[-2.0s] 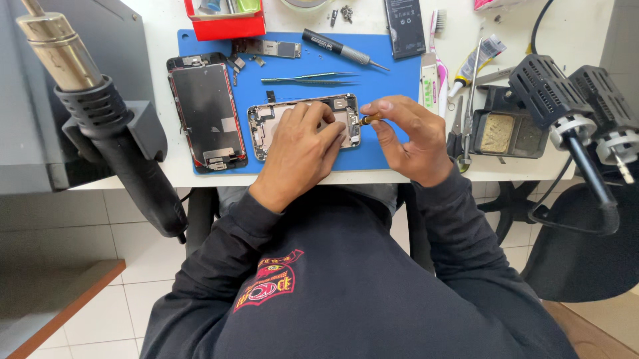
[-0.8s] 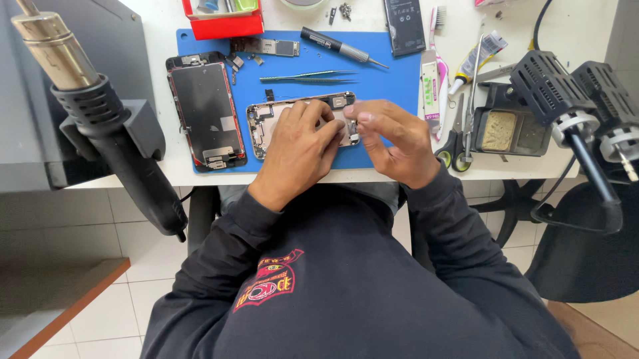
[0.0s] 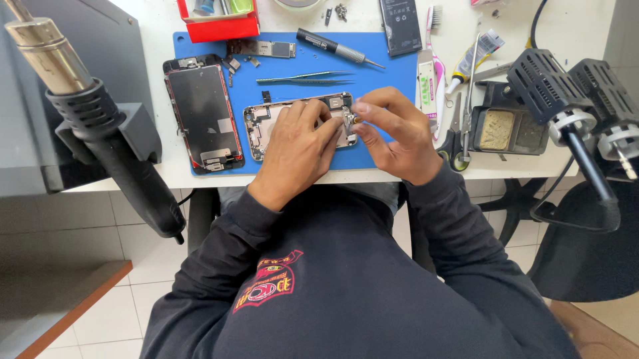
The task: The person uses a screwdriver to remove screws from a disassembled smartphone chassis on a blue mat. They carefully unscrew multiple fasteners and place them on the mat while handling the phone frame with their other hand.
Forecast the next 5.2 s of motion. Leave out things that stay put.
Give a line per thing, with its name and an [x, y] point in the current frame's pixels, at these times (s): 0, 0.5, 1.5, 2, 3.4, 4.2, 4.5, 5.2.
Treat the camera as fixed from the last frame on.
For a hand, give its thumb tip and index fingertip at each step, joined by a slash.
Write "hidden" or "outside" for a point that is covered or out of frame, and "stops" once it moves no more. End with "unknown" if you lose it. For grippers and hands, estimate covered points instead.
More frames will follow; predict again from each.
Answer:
gold precision screwdriver: [360, 118] [365, 109] [364, 112] [381, 99] [390, 56] [397, 55] [397, 55] [385, 105]
left hand: [339, 128]/[339, 123] [337, 129]/[339, 122] [337, 130]/[339, 122] [337, 129]/[339, 122] [322, 84]/[318, 87] [288, 56]/[290, 59] [286, 56]/[289, 43] [338, 132]/[339, 123]
right hand: [357, 123]/[354, 105] [363, 115]/[361, 87] [359, 118]/[362, 89] [373, 107]/[393, 68] [386, 53]/[430, 9] [394, 52]/[438, 9] [396, 52]/[441, 10] [381, 103]/[408, 69]

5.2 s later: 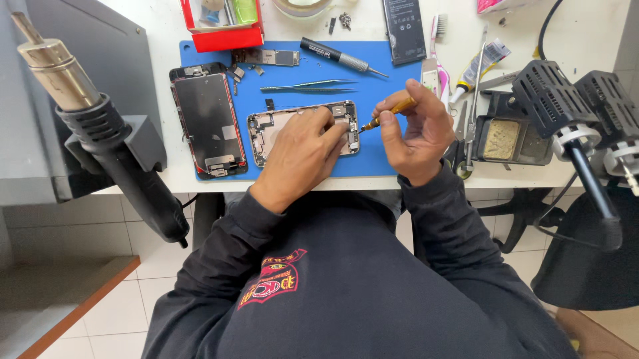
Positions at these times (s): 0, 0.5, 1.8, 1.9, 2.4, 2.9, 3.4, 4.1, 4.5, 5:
gold precision screwdriver: [387, 114] [395, 107] [400, 104] [400, 104] [399, 104] [396, 105] [385, 121] [378, 127] [373, 130] [358, 145]
left hand: [341, 138]/[342, 130] [341, 128]/[344, 121] [291, 74]/[297, 70] [291, 76]/[298, 71] [282, 77]/[295, 69] [345, 145]/[343, 126] [349, 154]/[345, 129] [342, 147]/[345, 129] stops
right hand: [384, 112]/[411, 79] [394, 104]/[426, 71] [400, 101]/[433, 66] [399, 101]/[432, 66] [400, 101]/[432, 66] [398, 101]/[429, 67] [386, 118]/[409, 89] [373, 127]/[389, 100] [368, 130]/[378, 109] [353, 146]/[352, 140]

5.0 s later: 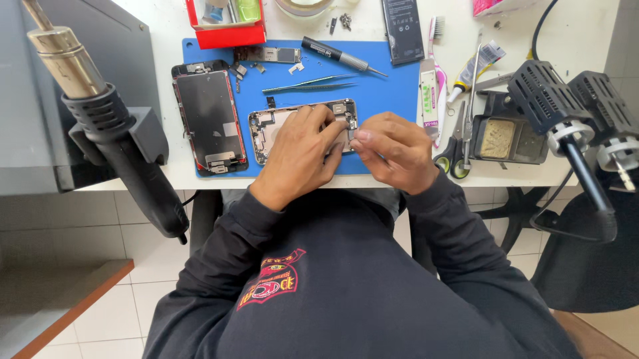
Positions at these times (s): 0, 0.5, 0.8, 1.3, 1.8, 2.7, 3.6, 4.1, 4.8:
gold precision screwdriver: [358, 141] [355, 141] [356, 141] [351, 152] [353, 144] [353, 147] [357, 134] [364, 129] [373, 123]
left hand: [341, 143]/[344, 129] [349, 147]/[350, 134] [356, 141]/[349, 136] [338, 143]/[341, 141] [340, 142]/[337, 141] [339, 140]/[338, 138] [340, 143]/[342, 137] [337, 144]/[342, 133] [338, 143]/[343, 132]
right hand: [353, 142]/[352, 135] [359, 135]/[347, 131] [352, 146]/[348, 135] [353, 150]/[343, 146] [356, 145]/[345, 138] [354, 148]/[346, 136] [358, 139]/[351, 118] [360, 136]/[361, 106] [368, 131]/[376, 98]

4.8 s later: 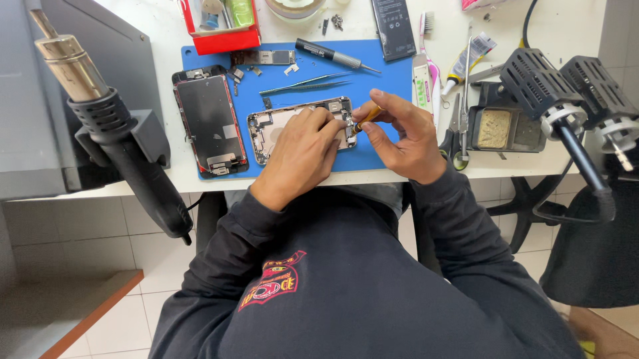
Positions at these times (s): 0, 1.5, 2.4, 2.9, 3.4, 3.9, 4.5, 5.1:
gold precision screwdriver: [369, 117] [375, 112] [387, 74] [390, 75] [392, 76] [390, 101] [381, 108] [358, 111]
left hand: [337, 140]/[341, 129] [337, 140]/[342, 128] [319, 94]/[321, 96] [297, 63]/[298, 63] [291, 58]/[294, 58] [347, 132]/[347, 121] [344, 135]/[344, 131] [345, 133]/[343, 131]
right hand: [366, 125]/[372, 91] [365, 123]/[382, 82] [381, 75]/[421, 28] [381, 81]/[420, 37] [385, 78]/[425, 35] [384, 100]/[413, 66] [376, 108]/[393, 80] [356, 113]/[355, 100]

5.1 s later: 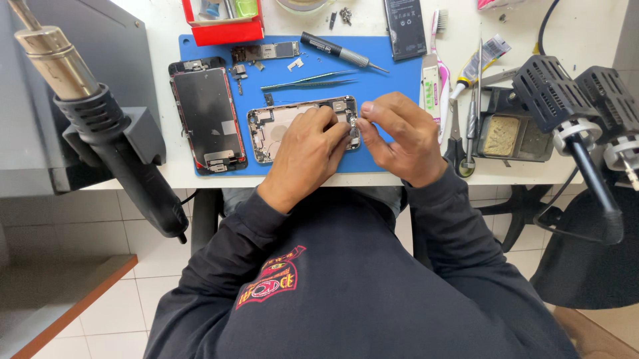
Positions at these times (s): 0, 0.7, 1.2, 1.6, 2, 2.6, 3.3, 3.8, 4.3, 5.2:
gold precision screwdriver: [362, 117] [365, 124] [372, 121] [370, 121] [370, 117] [370, 118] [374, 114] [383, 109] [399, 95] [356, 106]
left hand: [347, 135]/[345, 132] [347, 135]/[345, 132] [346, 133]/[348, 131] [348, 136]/[349, 129] [350, 135]/[347, 127] [350, 135]/[344, 128] [351, 136]/[346, 129] [349, 135]/[346, 126] [338, 125]/[340, 122] [331, 117]/[338, 117]
right hand: [360, 118]/[359, 105] [361, 128]/[363, 109] [371, 121]/[377, 101] [367, 122]/[367, 103] [367, 120]/[369, 95] [370, 121]/[369, 98] [363, 124]/[377, 86] [380, 112]/[399, 78] [392, 94]/[433, 53] [343, 112]/[339, 109]

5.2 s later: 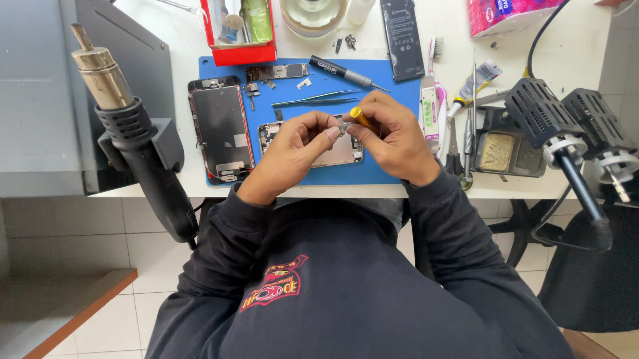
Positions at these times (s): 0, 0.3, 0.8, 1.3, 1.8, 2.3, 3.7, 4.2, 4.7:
gold precision screwdriver: [360, 118] [358, 121] [362, 114] [378, 106] [378, 107] [377, 114] [310, 73] [314, 66] [312, 66]
tiny metal phone component: [342, 128] [342, 133] [344, 124] [352, 118] [351, 117] [346, 119] [311, 118] stops
left hand: [338, 127]/[344, 128] [337, 134]/[344, 136] [339, 122]/[342, 128] [347, 113]/[353, 126] [344, 113]/[352, 124] [340, 114]/[347, 126] [312, 123]/[309, 125] stops
right hand: [348, 123]/[345, 120] [345, 128]/[344, 130] [348, 123]/[346, 123] [361, 112]/[360, 116] [360, 113]/[358, 116] [356, 117]/[354, 119] [317, 75]/[313, 73] [311, 77]/[313, 67] [310, 77]/[314, 70]

